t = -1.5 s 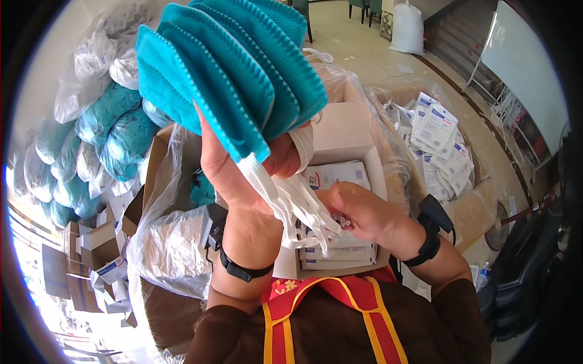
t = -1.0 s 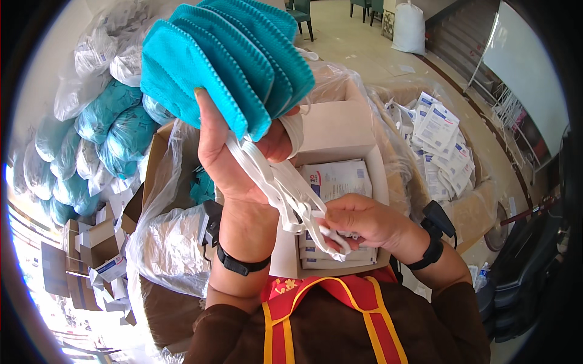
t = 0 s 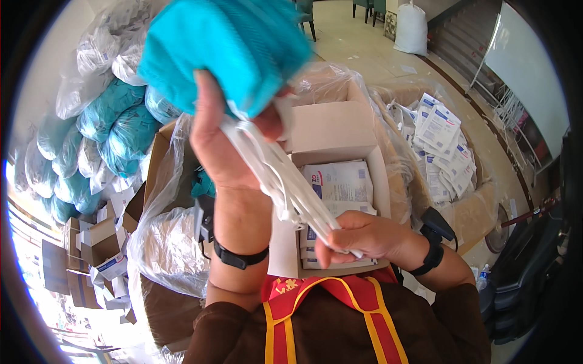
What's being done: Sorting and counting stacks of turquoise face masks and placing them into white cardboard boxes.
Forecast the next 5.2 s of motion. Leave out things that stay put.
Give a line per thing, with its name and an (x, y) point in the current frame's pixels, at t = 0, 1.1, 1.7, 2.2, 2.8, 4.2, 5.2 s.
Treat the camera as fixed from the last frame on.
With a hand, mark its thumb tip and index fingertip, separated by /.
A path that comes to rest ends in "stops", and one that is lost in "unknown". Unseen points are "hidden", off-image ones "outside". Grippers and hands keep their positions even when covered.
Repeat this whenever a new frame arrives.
stack of turquoise face masks: (226, 53) (189, 67) (318, 245) (255, 213) (190, 159) (266, 57) (276, 50)
bundle of white elastic straps: (282, 182) (269, 177) (334, 214) (253, 185) hidden (291, 175) (306, 173)
left hand: (200, 82)/(249, 57) (178, 86)/(211, 71) (284, 238)/(301, 206) (241, 209)/(229, 195) (180, 167)/(176, 158) (246, 71)/(277, 69) (263, 63)/(281, 40)
right hand: (332, 235)/(321, 267) (360, 225)/(355, 251) (370, 228)/(377, 244) (408, 261)/(415, 276) (448, 235)/(451, 257) (321, 176)/(300, 230) (325, 209)/(316, 217)

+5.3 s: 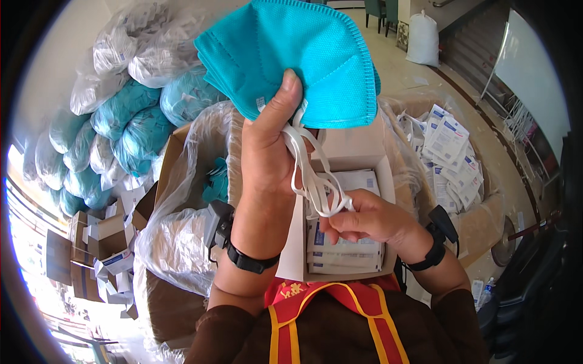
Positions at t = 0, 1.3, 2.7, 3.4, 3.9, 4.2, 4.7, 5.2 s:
stack of turquoise face masks: (291, 62) (286, 63) (266, 233) (225, 201) (305, 226) (307, 225) (344, 235) (375, 185)
bundle of white elastic straps: (314, 177) (316, 173) (278, 201) (219, 158) (308, 185) (311, 187) (337, 189) (324, 233)
left hand: (280, 75)/(295, 53) (273, 79)/(296, 61) (257, 219)/(259, 199) (211, 184)/(200, 165) (293, 209)/(288, 182) (295, 213)/(286, 181) (326, 207)/(328, 195) (336, 206)/(337, 184)
right hand: (331, 217)/(322, 225) (317, 221)/(305, 209) (397, 281)/(394, 290) (461, 241)/(453, 253) (429, 282)/(422, 285) (432, 282)/(425, 283) (393, 239)/(399, 195) (397, 203)/(398, 173)

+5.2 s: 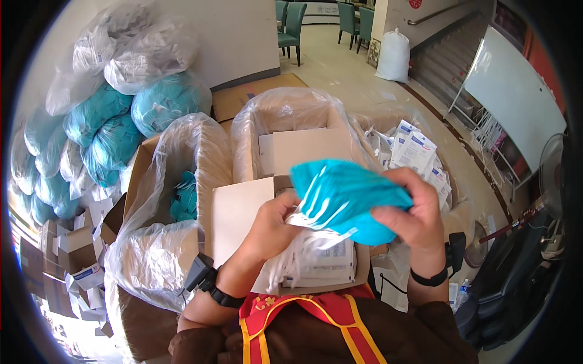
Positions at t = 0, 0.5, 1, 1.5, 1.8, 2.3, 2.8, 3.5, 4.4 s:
stack of turquoise face masks: (349, 200) (363, 160) (343, 172) (313, 174) (317, 187) (312, 236) (289, 301) (293, 168) (226, 228)
bundle of white elastic straps: (301, 248) (342, 209) (328, 245) (311, 219) (325, 228) (336, 254) (380, 318) (301, 220) (424, 248)
left hand: (310, 221)/(310, 199) (300, 208)/(303, 162) (319, 207)/(343, 195) (290, 198)/(305, 182) (294, 210)/(299, 195) (294, 269)/(302, 257) (258, 330)/(265, 321) (269, 199)/(277, 192) (218, 261)/(221, 253)
right hand: (372, 217)/(373, 188) (384, 161)/(374, 137) (360, 175)/(340, 158) (322, 231)/(309, 224) (329, 231)/(314, 232) (336, 271)/(353, 253) (382, 327)/(400, 312) (306, 229)/(296, 227) (415, 278)/(404, 273)

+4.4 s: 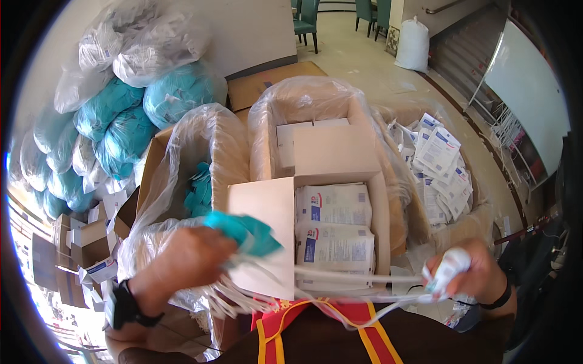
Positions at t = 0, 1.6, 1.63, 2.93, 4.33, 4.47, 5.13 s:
stack of turquoise face masks: (241, 234) (284, 251) (282, 244) (333, 192) (280, 197) (294, 195) (324, 272)
bundle of white elastic straps: (448, 270) (420, 271) (427, 265) (338, 249) (371, 213) (342, 216) (364, 330)
left hand: (233, 268)/(236, 260) (249, 277)/(257, 269) (249, 272)/(256, 264) (305, 198)/(318, 190) (257, 223)/(258, 220) (270, 218)/(274, 216) (299, 292)/(301, 285)
right hand: (435, 301)/(425, 294) (415, 299)/(411, 289) (414, 289)/(411, 281) (367, 223)/(337, 222) (366, 227)/(353, 207) (334, 235)/(322, 215) (362, 354)/(353, 339)

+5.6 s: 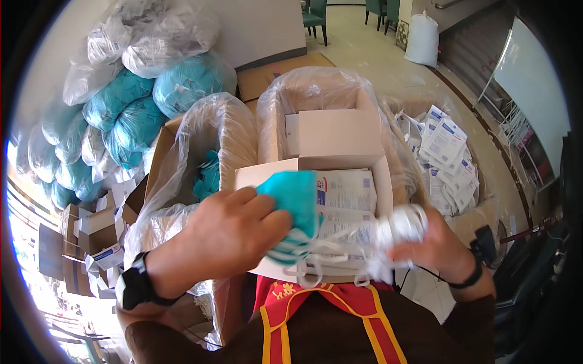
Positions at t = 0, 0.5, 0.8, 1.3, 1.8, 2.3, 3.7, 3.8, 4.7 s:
stack of turquoise face masks: (291, 209) (328, 153) (313, 189) (238, 184) (328, 155) (331, 223) (205, 184) stops
bundle of white elastic straps: (398, 232) (318, 256) (367, 233) (414, 226) (316, 222) (355, 276) (316, 235) (313, 239) (187, 291)
white and blue mask packet: hidden hidden hidden (353, 227) (353, 227) (353, 227) (353, 227) (353, 227) (344, 238)
left hand: (260, 237)/(263, 229) (303, 174)/(305, 171) (296, 211)/(299, 200) (218, 203)/(218, 198) (298, 182)/(305, 178) (304, 251)/(317, 234) (311, 242)/(310, 203) (307, 245)/(307, 207) (141, 270)/(129, 254)
right hand: (388, 252)/(378, 233) (322, 292)/(301, 262) (356, 258)/(348, 210) (397, 242)/(395, 235) (317, 241)/(296, 208) (349, 307)/(337, 274) (301, 272)/(292, 237) (303, 280)/(288, 240) (342, 220)/(341, 208)

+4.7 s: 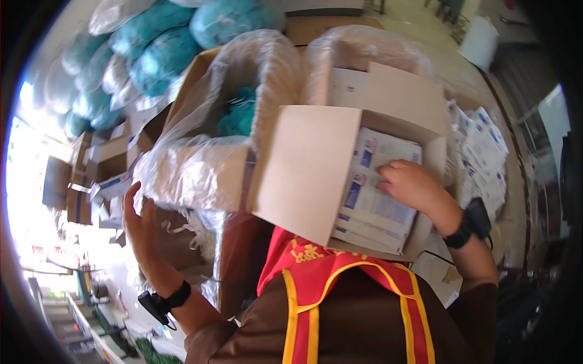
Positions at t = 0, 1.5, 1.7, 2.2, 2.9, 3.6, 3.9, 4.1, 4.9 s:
white and blue mask packet: (378, 207) (389, 221) (391, 220) (399, 198) (383, 217) (388, 229) (382, 229) (386, 234) (397, 230)
single turquoise face mask: hidden hidden hidden hidden hidden (257, 110) (276, 182) (294, 215) hidden
white and blue mask packet: hidden hidden hidden hidden hidden (354, 206) (354, 206) (358, 219) (368, 200)
left hand: (148, 203)/(137, 184) (384, 169)/(378, 174) (382, 163)/(376, 170) (359, 166)/(365, 149) (369, 217)/(387, 199) (219, 127)/(215, 97) (229, 117)/(243, 133) (323, 166)/(320, 158) (355, 175)/(350, 176)
right hand: (382, 188)/(383, 175) (389, 196)/(397, 193) (392, 207)/(397, 206) (415, 204)/(437, 203) (393, 195)/(403, 193) (372, 195)/(378, 186) (368, 199)/(373, 190) (380, 205)/(385, 201) (372, 198)/(383, 190)

